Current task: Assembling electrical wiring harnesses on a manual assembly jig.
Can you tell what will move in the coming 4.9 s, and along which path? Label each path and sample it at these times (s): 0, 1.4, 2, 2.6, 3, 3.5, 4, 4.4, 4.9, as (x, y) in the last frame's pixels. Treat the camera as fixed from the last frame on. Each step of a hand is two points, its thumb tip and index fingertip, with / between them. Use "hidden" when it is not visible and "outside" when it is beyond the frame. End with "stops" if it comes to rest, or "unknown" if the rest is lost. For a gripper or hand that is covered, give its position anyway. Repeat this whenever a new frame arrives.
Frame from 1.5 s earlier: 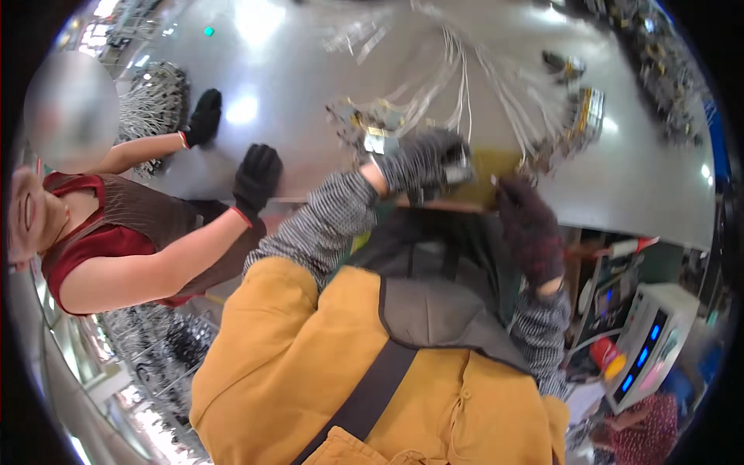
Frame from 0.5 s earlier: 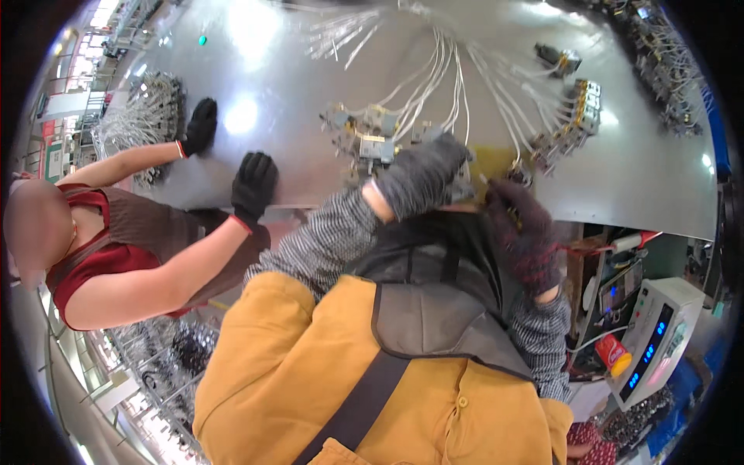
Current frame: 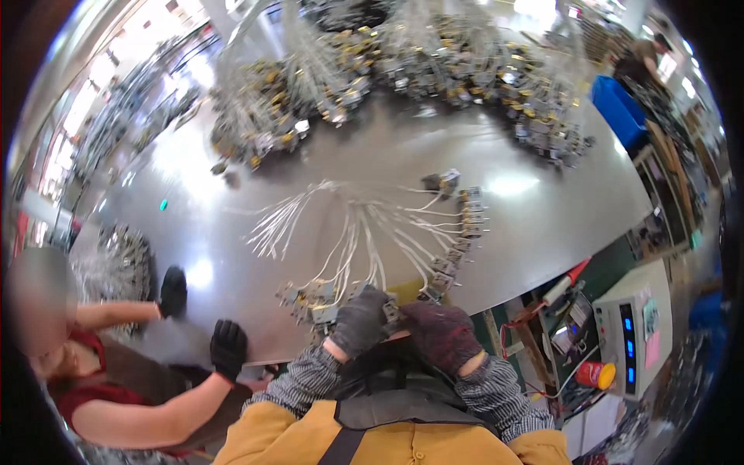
metal thermostat with white lead: (391, 312) (412, 300) (416, 293) (411, 293) hidden hidden hidden hidden hidden
left hand: (399, 323)/(388, 301) (414, 313)/(401, 291) (417, 306)/(406, 285) (408, 309)/(400, 282) (397, 308)/(394, 277) (378, 294)/(371, 266) (381, 300)/(374, 265) (379, 327)/(373, 287) (370, 315)/(360, 285)
right hand: (412, 323)/(405, 310) (413, 313)/(405, 306) (414, 309)/(409, 302) (419, 308)/(413, 299) (412, 320)/(403, 312) (428, 300)/(422, 289) (432, 305)/(425, 291) (430, 311)/(422, 293) (429, 311)/(420, 293)

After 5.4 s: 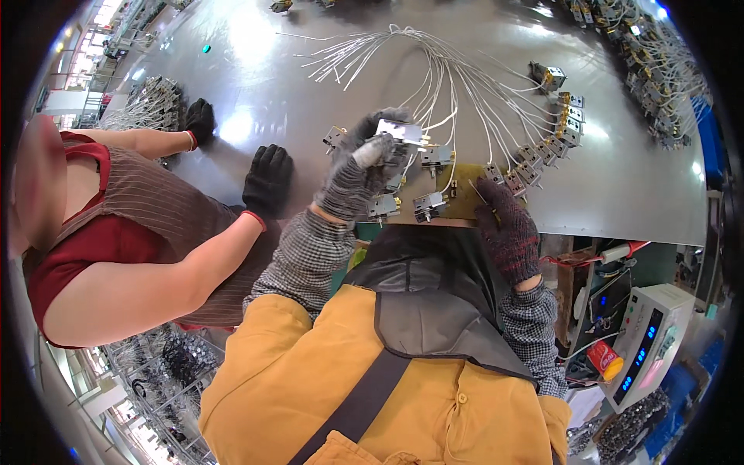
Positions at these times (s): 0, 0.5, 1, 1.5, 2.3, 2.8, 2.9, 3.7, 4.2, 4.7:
thin metal adjusting tool: (475, 189) (493, 182) hidden hidden hidden (486, 181) (488, 176) (470, 186) hidden hidden
metal thermostat with white lead: (401, 134) (449, 182) (466, 192) (472, 192) (512, 175) stops
metal thermostat with white lead: hidden hidden hidden hidden hidden (457, 155) (455, 172) (457, 183) (469, 185) (473, 186)
left hand: (398, 145)/(409, 125) (452, 190)/(450, 166) (459, 205)/(467, 174) (466, 207)/(466, 174) (443, 169)/(447, 135) (438, 163)/(443, 140) (448, 180)/(450, 157) (447, 208)/(460, 173) (455, 211)/(466, 173) (464, 209)/(466, 174)
right hand: (484, 208)/(481, 184) (499, 197)/(499, 178) (485, 212)/(483, 194) (487, 216)/(483, 198) (455, 219)/(448, 204) (496, 201)/(494, 184) (496, 196)/(495, 181) (485, 207)/(483, 190) (483, 218)/(480, 198) (480, 213)/(479, 197)

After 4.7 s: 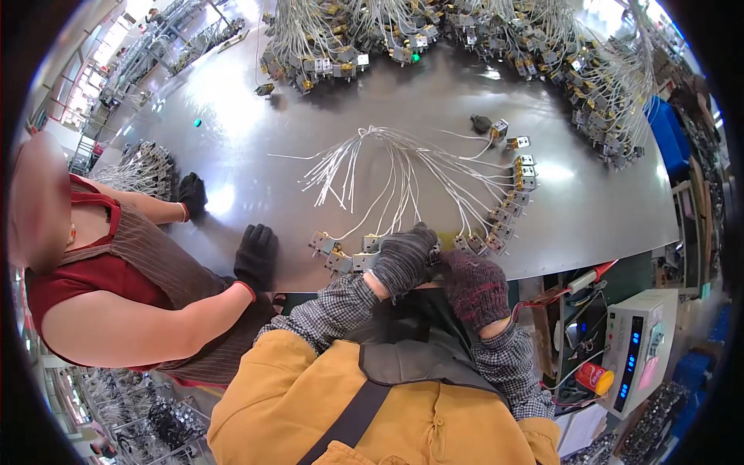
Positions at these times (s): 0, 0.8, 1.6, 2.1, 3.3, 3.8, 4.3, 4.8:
metal thermostat with white lead: (435, 252) (446, 221) stops
metal thermostat with white lead: hidden hidden hidden (393, 224) (435, 215) stops
metal thermostat with white lead: hidden hidden hidden hidden (431, 255) (433, 256) (431, 249) (456, 243)
left hand: (434, 271)/(433, 241) (425, 300)/(433, 258) (403, 260)/(411, 234) (381, 221)/(392, 211) (431, 275)/(431, 241) (427, 275)/(431, 238) (425, 271)/(428, 223) (399, 238)/(398, 205)
right hand: (448, 273)/(445, 259) (445, 274)/(443, 255) (447, 249)/(443, 226) (446, 249)/(444, 224) (444, 271)/(440, 257) (450, 270)/(445, 259) (451, 267)/(448, 255) (442, 272)/(440, 254)

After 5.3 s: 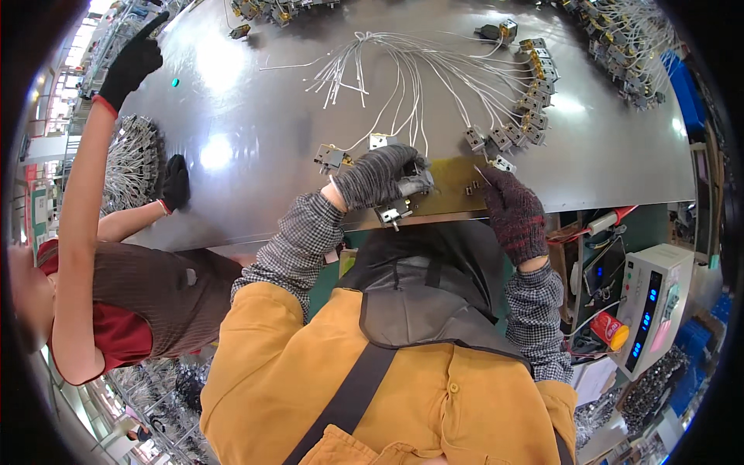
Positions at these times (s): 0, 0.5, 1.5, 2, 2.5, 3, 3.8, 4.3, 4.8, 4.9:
thin metal adjusting tool: (480, 173) hidden hidden hidden hidden (459, 181) (470, 181) hidden hidden hidden
metal thermostat with white lead: (418, 178) (441, 185) (451, 179) (459, 178) (469, 177) (480, 176) (480, 176) (480, 176) hidden hidden
metal thermostat with white lead: hidden hidden hidden hidden hidden (380, 177) (406, 192) (434, 203) (440, 195) (440, 199)
left hand: (419, 185)/(422, 166) (439, 204)/(441, 168) (453, 200)/(443, 163) (462, 178)/(454, 151) (470, 180)/(460, 140) (425, 158)/(415, 118) (427, 181)/(426, 160) (442, 209)/(441, 171) stops
right hand: (489, 188)/(486, 171) (463, 206)/(457, 188) (466, 194)/(461, 184) (485, 170)/(479, 158) (476, 161)/(468, 148) (470, 193)/(462, 175) (480, 194)/(478, 177) (468, 212)/(460, 196) stops

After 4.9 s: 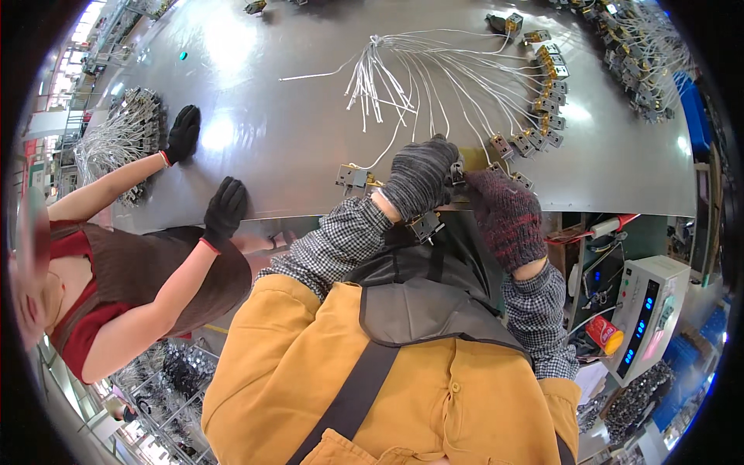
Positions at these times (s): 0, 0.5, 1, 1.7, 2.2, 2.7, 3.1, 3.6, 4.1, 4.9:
thin metal adjusting tool: hidden (462, 171) (470, 168) (483, 172) (491, 175) (495, 156) (467, 172) hidden hidden hidden
metal thermostat with white lead: (457, 174) (476, 124) stops
metal thermostat with white lead: hidden (413, 195) (410, 183) (438, 155) (459, 166) (445, 164) (453, 175) (464, 177) (465, 173) (465, 171)
metal thermostat with white lead: (425, 226) (425, 226) (425, 226) (435, 190) (421, 178) (404, 165) (390, 154) stops
left hand: (450, 190)/(452, 155) (438, 179)/(438, 140) (396, 204)/(418, 164) (443, 170)/(444, 143) (442, 183)/(460, 157) (449, 178)/(442, 158) (451, 189)/(449, 160) (458, 196)/(456, 165) (456, 189)/(452, 162) (452, 185)/(451, 159)
right hand: (477, 191)/(470, 177) (478, 192)/(471, 177) (476, 184)/(471, 167) (424, 205)/(456, 159) (461, 190)/(479, 160) (487, 180)/(485, 163) (480, 192)/(476, 174) (487, 198)/(481, 185) (483, 188)/(479, 178) (483, 188)/(480, 178)

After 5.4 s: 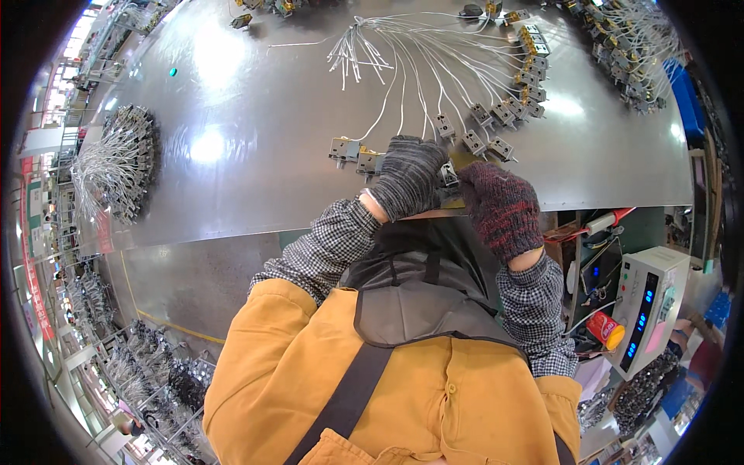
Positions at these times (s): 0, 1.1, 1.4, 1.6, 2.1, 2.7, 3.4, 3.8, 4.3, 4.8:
thin metal adjusting tool: hidden (447, 190) (467, 173) (474, 170) (469, 175) hidden hidden (459, 174) (455, 172) (451, 171)
metal thermostat with white lead: (448, 176) (467, 170) (488, 160) (496, 167) stops
metal thermostat with white lead: (371, 163) (434, 153) (436, 158) (427, 164) (429, 182) (446, 180) (449, 171) (473, 146) stops
metal thermostat with white lead: (344, 150) (344, 150) (344, 150) (344, 150) (344, 150) (344, 150) (384, 174) (404, 187) (429, 162) (427, 175)
left hand: (444, 190)/(440, 162) (426, 180)/(431, 144) (428, 177)/(436, 139) (425, 169)/(429, 148) (428, 192)/(434, 168) (445, 203)/(442, 167) (431, 207)/(433, 158) (404, 201)/(410, 166) (428, 188)/(428, 149) (428, 189)/(430, 164)
right hand: (469, 187)/(467, 180) (459, 203)/(453, 185) (474, 193)/(469, 174) (485, 183)/(482, 168) (480, 187)/(478, 175) (466, 201)/(463, 187) (466, 197)/(462, 185) (464, 193)/(462, 181) (446, 171)/(441, 158) (463, 183)/(460, 170)

